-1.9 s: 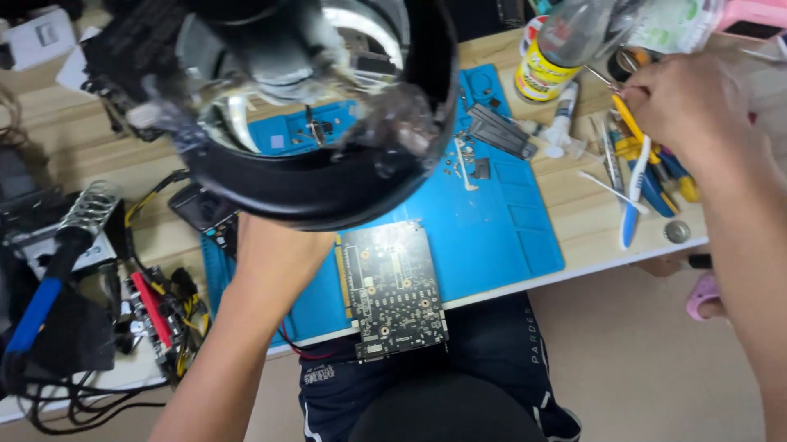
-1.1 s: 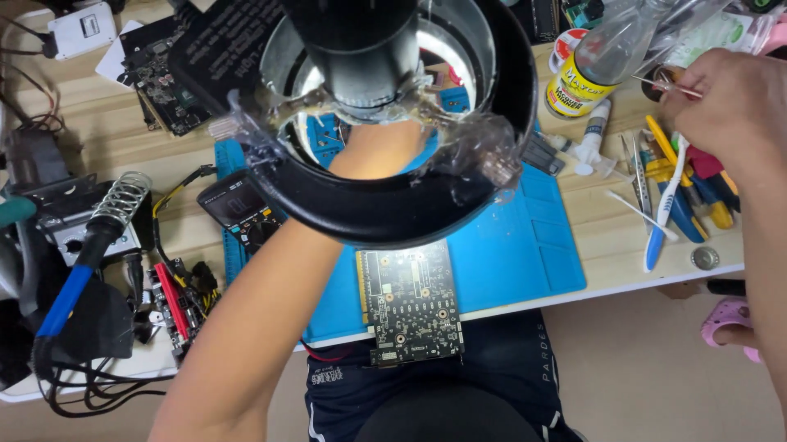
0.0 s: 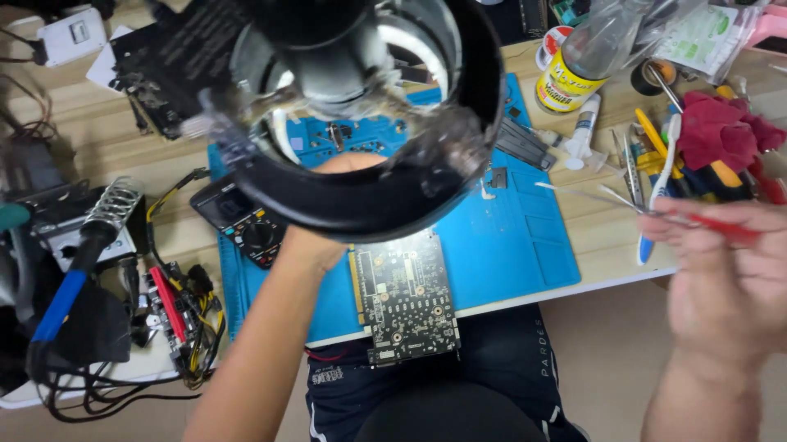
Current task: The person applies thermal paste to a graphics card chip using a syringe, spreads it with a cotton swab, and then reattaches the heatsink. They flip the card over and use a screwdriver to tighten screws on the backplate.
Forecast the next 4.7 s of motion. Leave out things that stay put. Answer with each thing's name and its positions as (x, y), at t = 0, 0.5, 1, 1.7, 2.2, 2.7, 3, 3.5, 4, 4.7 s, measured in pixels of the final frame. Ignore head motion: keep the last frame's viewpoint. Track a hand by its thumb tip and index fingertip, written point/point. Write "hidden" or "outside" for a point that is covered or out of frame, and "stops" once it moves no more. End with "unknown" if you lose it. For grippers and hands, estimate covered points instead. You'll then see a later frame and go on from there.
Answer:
red-handled screwdriver: (664, 215) (524, 269) (526, 277) (511, 236) (527, 225) (520, 234) (492, 238) (473, 243) (454, 245) (405, 255)
small metal screw: hidden (401, 234) (398, 248) (408, 252) (430, 241) (425, 252) (412, 248) (401, 253) (395, 255) (392, 262)
left hand: (383, 175)/(390, 168) (396, 239)/(398, 229) (396, 250)/(398, 239) (406, 258)/(405, 250) (407, 276)/(396, 235) (423, 316)/(402, 228) stops
right hand: (699, 229)/(704, 213) (552, 286)/(571, 262) (551, 290)/(555, 265) (531, 236)/(544, 208) (552, 222)/(561, 187) (532, 234)/(568, 184) (500, 244)/(531, 203) (477, 245)/(502, 214) (457, 247)/(470, 212) (408, 251)/(449, 238)

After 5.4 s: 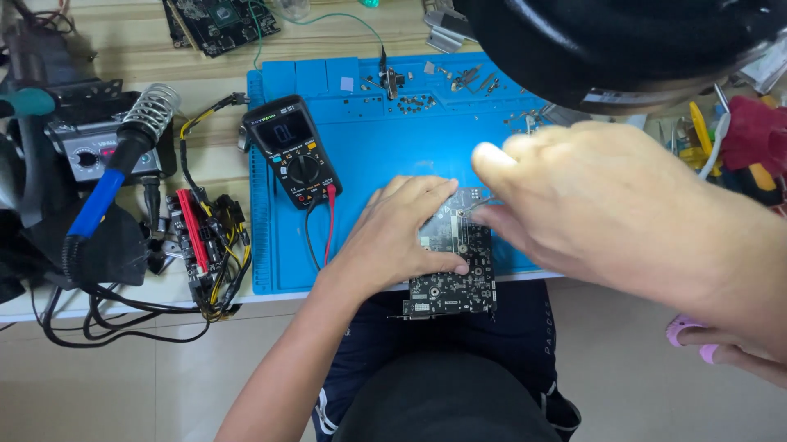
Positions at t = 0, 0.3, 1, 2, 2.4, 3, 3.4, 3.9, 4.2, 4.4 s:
red-handled screwdriver: (487, 201) (494, 192) (478, 205) (472, 205) (499, 190) (482, 203) (480, 200) (648, 192) (619, 197) (613, 204)
left hand: (466, 273)/(456, 183) (466, 273)/(457, 184) (466, 273)/(456, 185) (465, 273)/(458, 185) (466, 272)/(458, 184) (461, 277)/(440, 175) (460, 280)/(433, 179) (466, 246)/(444, 163) (477, 145)/(477, 117) (503, 82)/(503, 73)
right hand: (486, 204)/(537, 200) (496, 187)/(550, 199) (501, 192)/(548, 213) (470, 207)/(532, 185) (506, 188)/(552, 188) (491, 206)/(531, 193) (489, 195)/(526, 199) (663, 197)/(666, 191) (636, 209)/(636, 207) (627, 209)/(624, 207)

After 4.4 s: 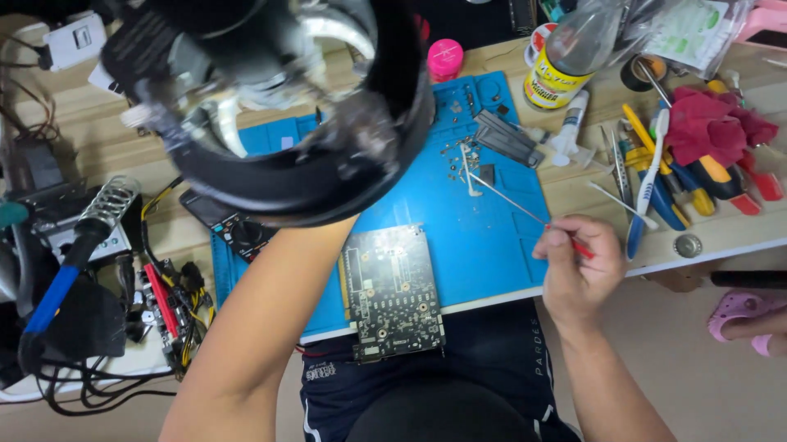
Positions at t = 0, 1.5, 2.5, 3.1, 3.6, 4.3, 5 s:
red-handled screwdriver: (542, 223) (446, 267) (452, 253) (428, 234) (426, 251) (414, 247) (386, 283)
small metal screw: hidden (352, 223) (342, 242) (338, 251) (340, 256) (341, 272) (352, 292)
left hand: (431, 115)/(429, 107) (349, 227)/(347, 215) (341, 250)/(336, 238) (326, 253)/(326, 238) (334, 259)/(335, 246) (338, 276)/(337, 264) (363, 295)/(368, 286)
right hand: (554, 228)/(556, 224) (459, 287)/(465, 268) (467, 255)/(468, 243) (441, 236)/(463, 212) (441, 254)/(462, 233) (424, 247)/(433, 215) (390, 293)/(382, 262)

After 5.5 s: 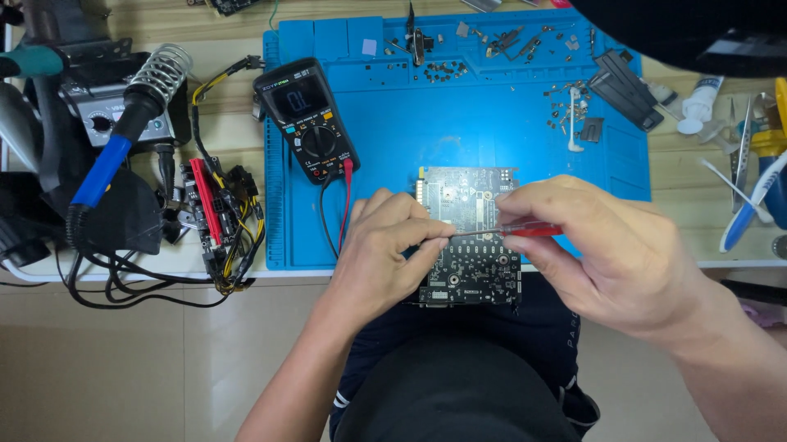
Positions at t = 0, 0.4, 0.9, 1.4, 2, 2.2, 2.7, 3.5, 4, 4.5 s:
red-handled screwdriver: (507, 231) (477, 238) (455, 236) (460, 239) (447, 238) (461, 233) (454, 236) (460, 234) (449, 240) (642, 197)
left hand: (445, 240)/(456, 231) (436, 233)/(440, 217) (432, 242)/(438, 226) (436, 247)/(442, 230) (436, 246)/(442, 229) (443, 251)/(442, 230) (444, 252)/(442, 230) (454, 258)/(442, 233) (455, 259)/(443, 234) (438, 245)/(433, 222)
right hand: (512, 245)/(506, 210) (487, 244)/(474, 231) (466, 256)/(500, 246) (463, 259)/(513, 242) (457, 246)/(534, 223) (470, 244)/(522, 226) (461, 248)/(501, 232) (475, 247)/(521, 237) (465, 244)/(497, 247) (653, 206)/(650, 195)

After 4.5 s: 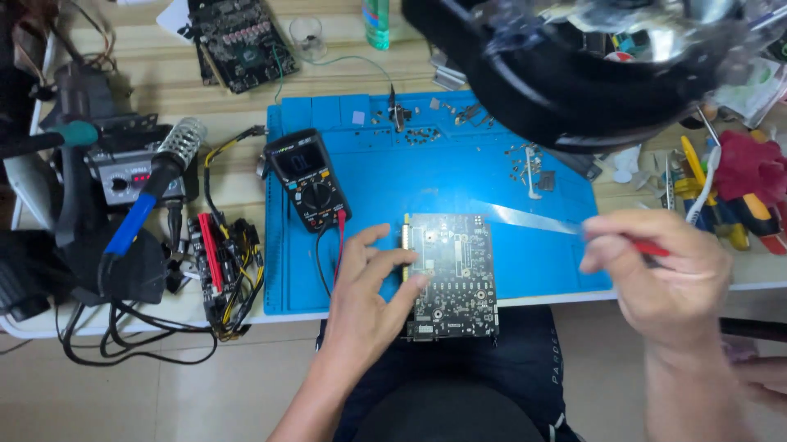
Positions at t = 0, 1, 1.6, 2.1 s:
red-handled screwdriver: (583, 231) (605, 216) (602, 217) (598, 222)
left hand: (422, 279)/(418, 260) (488, 106)/(484, 109) (524, 107)/(526, 112) (510, 133)/(512, 139)
right hand: (592, 237)/(589, 229) (600, 238)/(606, 221) stops

